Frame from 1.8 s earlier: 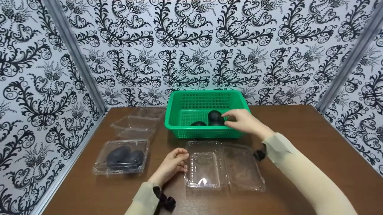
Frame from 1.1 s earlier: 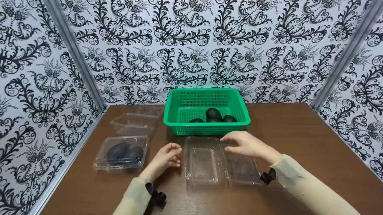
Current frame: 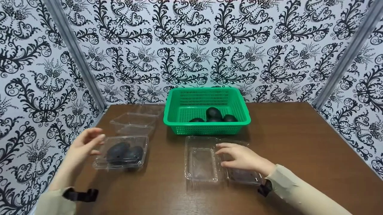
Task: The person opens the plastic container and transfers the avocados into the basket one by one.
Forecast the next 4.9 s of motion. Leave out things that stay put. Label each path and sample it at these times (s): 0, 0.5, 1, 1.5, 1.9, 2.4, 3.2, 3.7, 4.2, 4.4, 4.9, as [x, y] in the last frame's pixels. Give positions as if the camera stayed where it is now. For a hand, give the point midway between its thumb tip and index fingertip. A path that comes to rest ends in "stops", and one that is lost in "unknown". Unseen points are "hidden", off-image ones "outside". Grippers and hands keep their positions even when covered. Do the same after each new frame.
empty clear plastic clamshell container: [223, 161] [223, 161] [221, 161] [223, 161] [231, 159] [258, 156] [294, 138] [284, 123] [283, 125] stops
left hand: [105, 135] [92, 144] [104, 148] [105, 151] stops
right hand: [220, 161] [216, 162] [214, 164] [219, 163] [229, 160] [259, 157] [292, 139] [279, 126] [279, 127] [278, 125] [229, 121]

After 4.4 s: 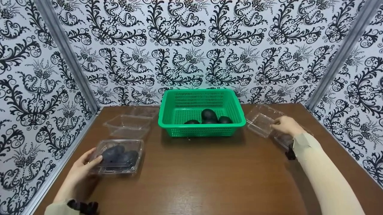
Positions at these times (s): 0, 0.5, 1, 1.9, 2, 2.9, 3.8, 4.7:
clear plastic clamshell container with avocados: [117, 157] [118, 157] [119, 158] [118, 159] [119, 159] [163, 162] [204, 160] [205, 160]
dark avocado: [113, 154] [113, 154] [113, 154] [114, 156] [115, 156] [155, 160] [197, 157] [197, 157]
dark avocado: [129, 158] [129, 158] [129, 158] [130, 160] [131, 161] [172, 165] [215, 163] hidden
left hand: [98, 155] [99, 155] [100, 155] [100, 155] [102, 156] [145, 163] [186, 159] [185, 157]
right hand: [273, 127] [224, 123] [160, 155] [141, 160] [142, 161] [186, 164] [228, 160] [212, 156]

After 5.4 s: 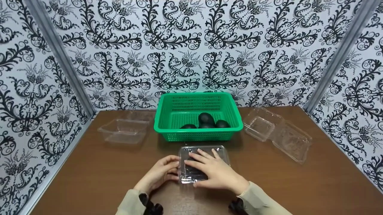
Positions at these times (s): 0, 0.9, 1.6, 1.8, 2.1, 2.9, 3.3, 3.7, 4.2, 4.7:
right hand: [190, 175] [194, 172] [194, 169] [194, 169] [194, 168] [194, 168] [192, 170] [191, 172] stops

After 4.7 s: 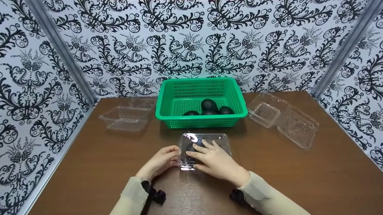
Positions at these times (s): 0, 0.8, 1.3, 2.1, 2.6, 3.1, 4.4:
dark avocado: [194, 150] [194, 150] [194, 150] [194, 150] [194, 150] [197, 157] [192, 160]
dark avocado: hidden [213, 157] [213, 157] [213, 157] [213, 157] [214, 165] [198, 178]
left hand: [182, 155] [182, 157] [181, 158] [181, 159] [181, 157] [179, 156] [175, 148]
right hand: [192, 161] [211, 158] [211, 154] [213, 150] [214, 141] [216, 131] [247, 144]

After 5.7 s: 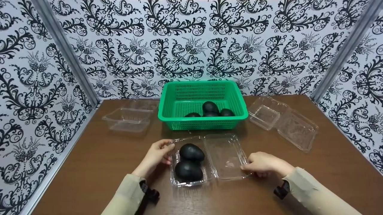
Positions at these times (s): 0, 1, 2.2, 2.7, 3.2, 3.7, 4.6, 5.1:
dark avocado: [191, 153] [193, 146] [193, 146] [193, 146] [194, 145] [191, 146] stops
dark avocado: [189, 171] [189, 162] stops
right hand: [249, 172] [234, 159] [221, 144] [202, 143] [193, 146] [191, 149] stops

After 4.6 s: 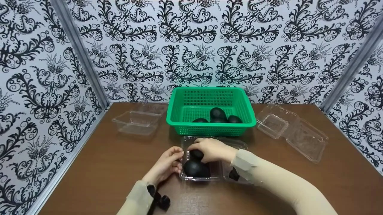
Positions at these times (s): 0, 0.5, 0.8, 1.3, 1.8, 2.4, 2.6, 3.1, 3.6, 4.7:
dark avocado: [198, 153] [198, 153] [199, 153] [198, 151] [199, 147] [203, 146] [204, 145] [204, 142] [205, 140] [205, 130]
right hand: [196, 158] [197, 157] [197, 156] [197, 154] [197, 152] [201, 149] [201, 148] [202, 145] [202, 143] [203, 133]

